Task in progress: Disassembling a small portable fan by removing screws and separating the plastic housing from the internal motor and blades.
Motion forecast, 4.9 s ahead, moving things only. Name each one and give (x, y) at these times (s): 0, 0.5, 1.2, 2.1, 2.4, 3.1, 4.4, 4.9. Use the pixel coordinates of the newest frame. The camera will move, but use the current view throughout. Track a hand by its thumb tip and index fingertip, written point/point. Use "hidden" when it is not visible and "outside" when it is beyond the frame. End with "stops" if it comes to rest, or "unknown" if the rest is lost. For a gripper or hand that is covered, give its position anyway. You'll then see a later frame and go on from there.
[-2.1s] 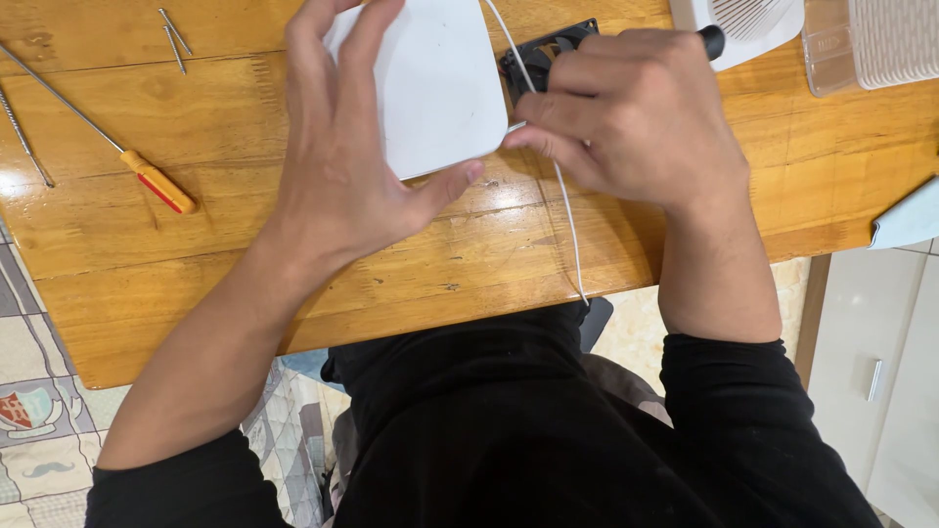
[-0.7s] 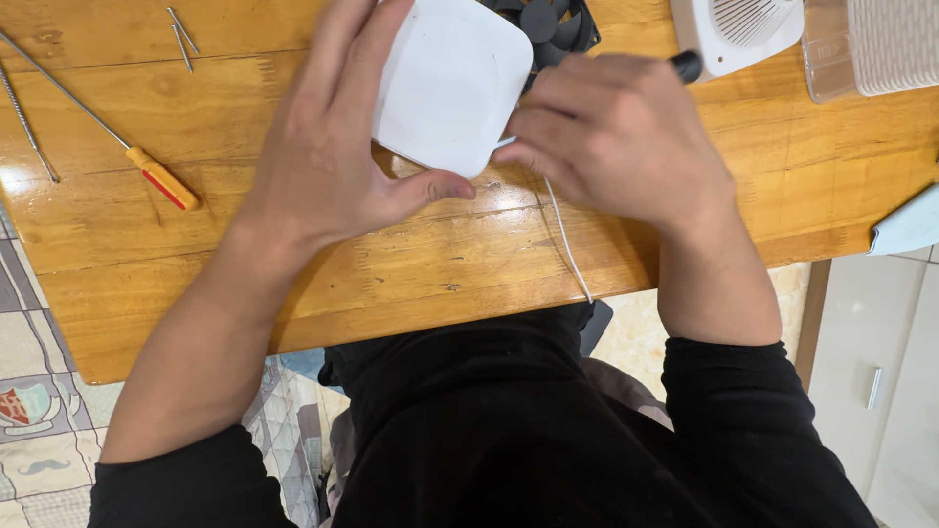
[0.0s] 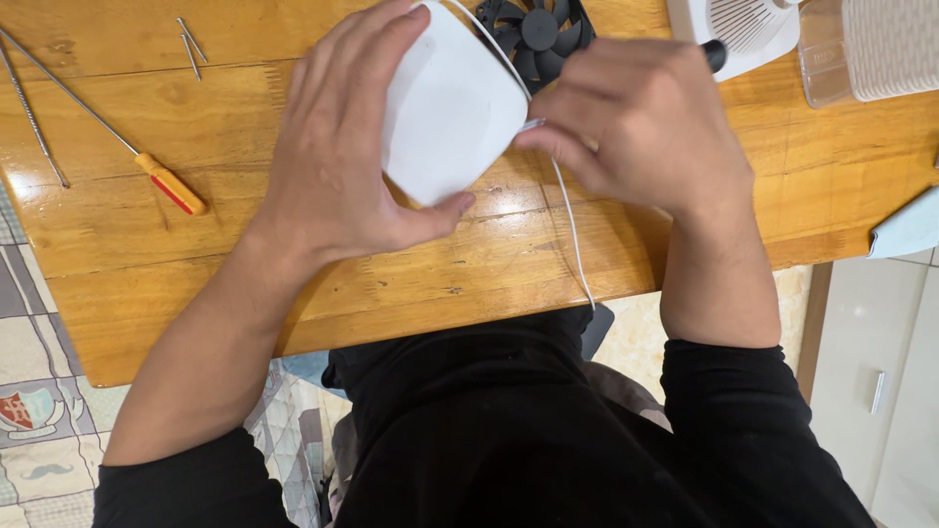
white square plastic cover: (445, 106) (455, 154) (470, 191) (55, 9) hidden hidden (65, 7) (65, 7)
white plastic fan housing: (402, 185) (423, 219) (451, 263) (462, 202) stops
black screwdriver handle: (712, 56) (727, 47) (612, 133) hidden hidden hidden (576, 143) (543, 164)
metal screwdriver shaft: (531, 125) (535, 127) (587, 161) (576, 162) (571, 164) hidden (488, 174) (486, 183)
left hand: (477, 194)/(411, 20) (460, 236)/(461, 71) (458, 263)/(489, 161) (68, 32)/outside unknown
right hand: (506, 121)/(544, 109) (515, 140)/(562, 119) (527, 182)/(518, 108) (531, 208)/(515, 134) (529, 213)/(512, 136) (546, 150)/(559, 116) (501, 181)/(497, 128) (503, 182)/(498, 148)

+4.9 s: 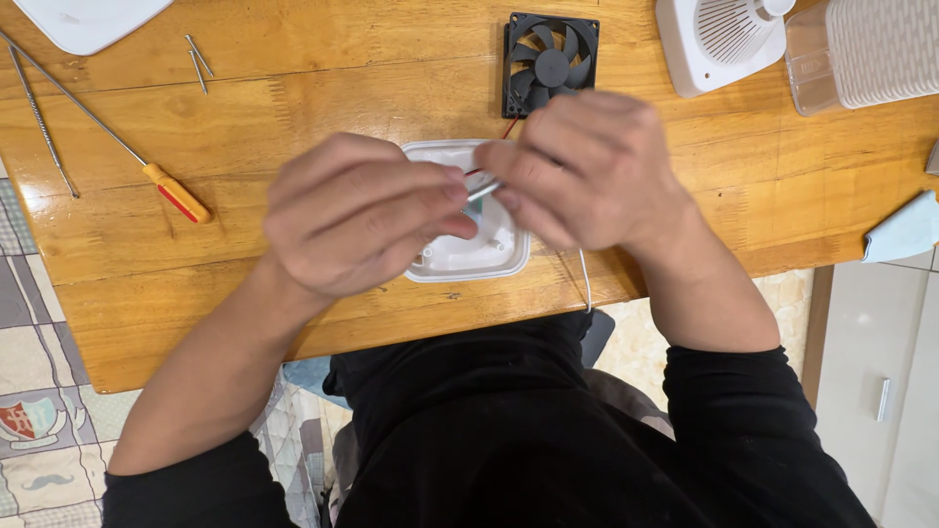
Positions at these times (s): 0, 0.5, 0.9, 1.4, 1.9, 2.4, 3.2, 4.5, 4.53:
black screwdriver handle: (537, 170) (505, 192) (494, 142) (539, 103) (529, 98) (520, 84) (505, 114) (617, 137) (617, 139)
metal screwdriver shaft: (483, 189) (397, 243) (245, 176) (439, 140) (421, 110) (423, 100) (427, 123) (487, 195) (488, 192)
left hand: (479, 218)/(461, 194) (474, 207)/(467, 201) (305, 175)/(320, 168) (371, 137)/(366, 111) (382, 84)/(386, 96) (389, 80)/(395, 93) (390, 115)/(379, 102) (486, 213)/(470, 181) (484, 224)/(477, 185)
right hand: (499, 187)/(494, 156) (499, 199)/(508, 203) (501, 154)/(512, 156) (560, 112)/(578, 101) (552, 109)/(560, 97) (549, 79)/(522, 89) (526, 117)/(519, 113) (604, 170)/(655, 94) (607, 173)/(651, 99)

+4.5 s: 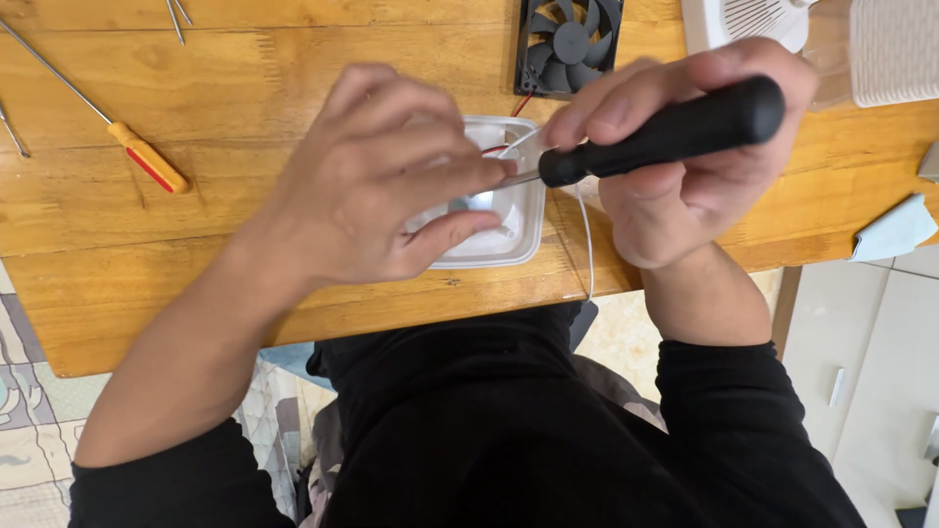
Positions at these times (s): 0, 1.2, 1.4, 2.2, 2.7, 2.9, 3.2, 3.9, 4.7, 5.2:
white plastic fan housing: (491, 198) (480, 203) (478, 211) (483, 230) (483, 239) stops
black screwdriver handle: (668, 132) (581, 199) (577, 210) (576, 178) (564, 173) (564, 188) (551, 205) (565, 203) (572, 188) (572, 185)
metal screwdriver shaft: (514, 180) (483, 196) hidden hidden hidden hidden hidden hidden hidden hidden
left hand: (501, 214)/(497, 171) (487, 209)/(481, 185) (485, 207)/(469, 187) (489, 196)/(468, 183) (483, 180)/(482, 194) (476, 170)/(485, 199) (482, 175)/(488, 175) (503, 195)/(487, 185) (501, 198)/(481, 178) (505, 206)/(473, 178)
right hand: (655, 169)/(709, 90) (547, 243)/(600, 157) (550, 234)/(550, 171) (516, 203)/(525, 116) (502, 215)/(514, 139) (500, 225)/(504, 142) (497, 234)/(502, 149) (500, 234)/(501, 158) (508, 229)/(501, 148) (512, 225)/(504, 149)

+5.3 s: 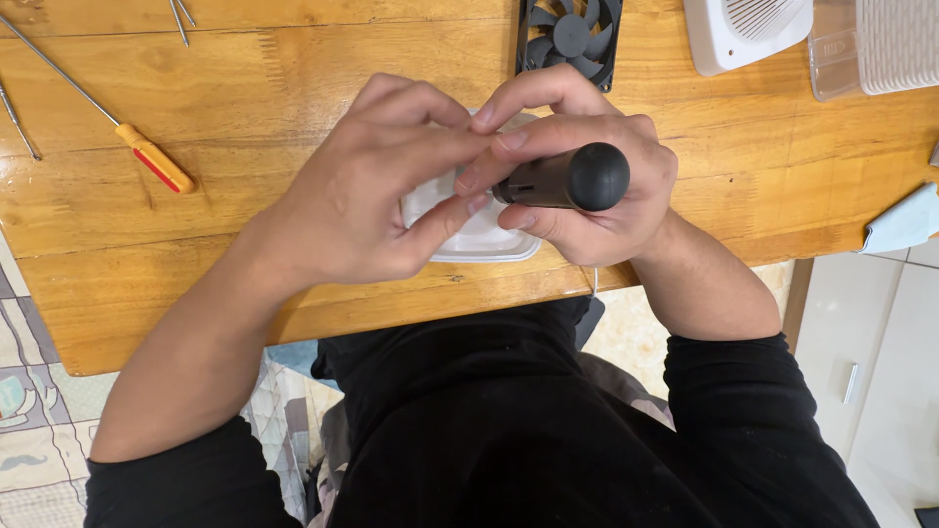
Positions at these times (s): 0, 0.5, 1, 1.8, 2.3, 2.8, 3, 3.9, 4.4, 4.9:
white plastic fan housing: (478, 232) (481, 223) (489, 219) (517, 200) (476, 194) (476, 194) (476, 194) (476, 194) (476, 194) (495, 155)
black screwdriver handle: (569, 177) (562, 182) (629, 174) (753, 37) (756, 34) (736, 17) (729, 12) (521, 233) (534, 225) (805, 86)
metal screwdriver shaft: hidden hidden hidden (592, 106) (591, 100) (584, 96) (586, 87) hidden hidden hidden
small green circuit board with wires: (487, 196) (487, 196) (487, 196) (487, 196) (487, 196) (487, 196) (487, 196) (483, 195) (502, 171) (662, 54)
left hand: (491, 195)/(490, 165) (478, 201)/(480, 159) (480, 179)/(477, 165) (475, 175)/(471, 202) (457, 163)/(457, 185) unknown
right hand: (508, 218)/(497, 141) (504, 218)/(499, 147) (537, 214)/(524, 146) (726, 81)/(766, 5) (723, 64)/outside (707, 45)/outside (704, 36)/outside (499, 213)/(543, 187) (479, 192)/(543, 188) (628, 97)/(664, 123)

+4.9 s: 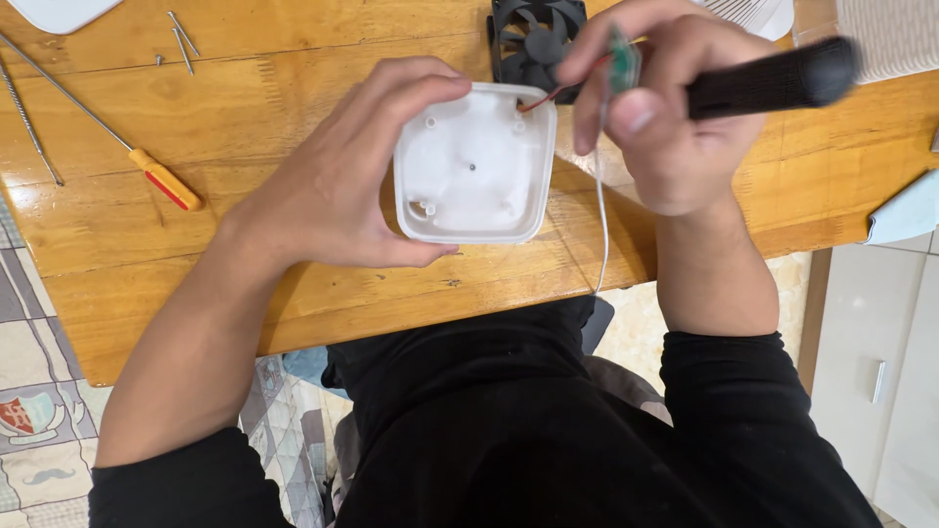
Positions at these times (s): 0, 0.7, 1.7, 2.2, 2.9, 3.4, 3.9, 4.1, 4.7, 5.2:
white plastic fan housing: (472, 164) (392, 145) (349, 91) (362, 117) (344, 93) (485, 108) (494, 111) (470, 74) (466, 75) (480, 77)
black screwdriver handle: (770, 82) (821, 38) (726, 32) (783, 45) (661, 47) (655, 37) (652, 41) (648, 38) (645, 52) (655, 41)
metal screwdriver shaft: hidden hidden (591, 104) (605, 97) (549, 118) (576, 91) (567, 110) (564, 117) (546, 122) (572, 109)
small green circuit board with wires: (621, 62) (657, 36) (617, 20) (650, 28) (559, 38) (567, 25) hidden hidden hidden hidden
black square fan motor with blades: (537, 44) (524, 114) (471, 172) (465, 206) (495, 155) (495, 155) (495, 155) (495, 155) (495, 155) hidden
left hand: (449, 257)/(464, 91) (295, 200)/(339, 48) (194, 87)/(295, 29) (188, 102)/(306, 31) (183, 80)/(311, 21) (485, 225)/(377, 90) (506, 222)/(411, 57) (485, 180)/(381, 21) (512, 175)/(375, 23) (464, 173)/(418, 33)
right hand: (600, 102)/(641, 125) (663, 59)/(673, 86) (646, 10)/(658, 22) (676, 36)/(670, 52) (573, 37)/(581, 75) (584, 5)/(599, 8) outside/(607, 43) outside/(596, 34) (554, 20)/(593, 90) outside/(635, 77)

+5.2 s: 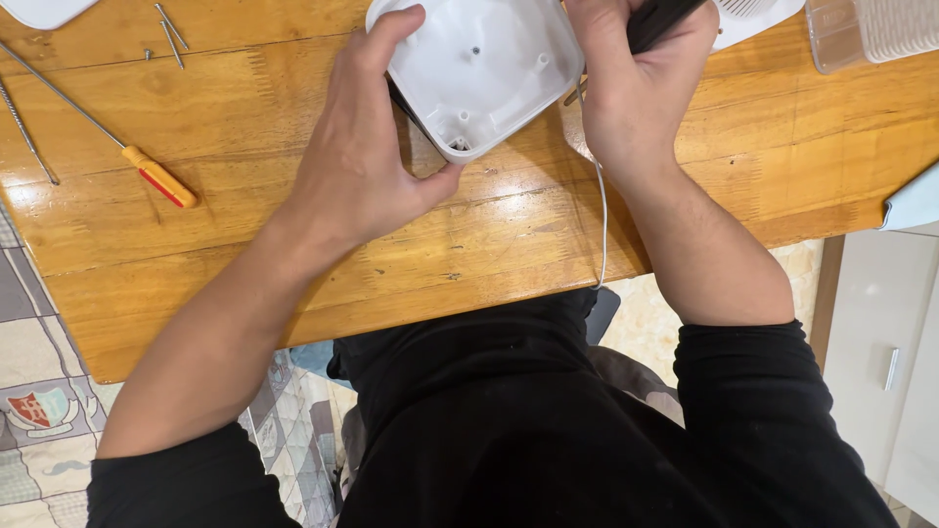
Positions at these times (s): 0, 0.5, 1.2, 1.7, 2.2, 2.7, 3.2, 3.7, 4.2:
white plastic fan housing: (475, 62) (467, 73) (456, 79) (455, 79) (460, 78) (477, 88) (484, 82) (467, 57) (477, 56)
black screwdriver handle: (660, 21) (649, 28) (629, 41) (595, 48) (610, 46) (622, 56) (666, 24) (624, 13) hidden
metal screwdriver shaft: (574, 95) hidden hidden hidden hidden hidden hidden hidden (547, 136)
black square fan motor with blades: hidden hidden hidden hidden hidden hidden hidden (440, 145) (432, 127)
left hand: (463, 164)/(411, 18) (452, 175)/(404, 48) (452, 177)/(396, 52) (449, 172)/(393, 37) (438, 174)/(398, 44) (470, 183)/(421, 59) (471, 187)/(406, 39) (452, 139)/(396, 36) (433, 124)/(391, 25)
right hand: outside/(640, 60) outside/(614, 69) (542, 7)/(593, 82) (533, 9)/(599, 89) (546, 1)/(609, 82) (562, 5)/(610, 80) outside/(608, 48) outside/(574, 50) outside/(569, 38)

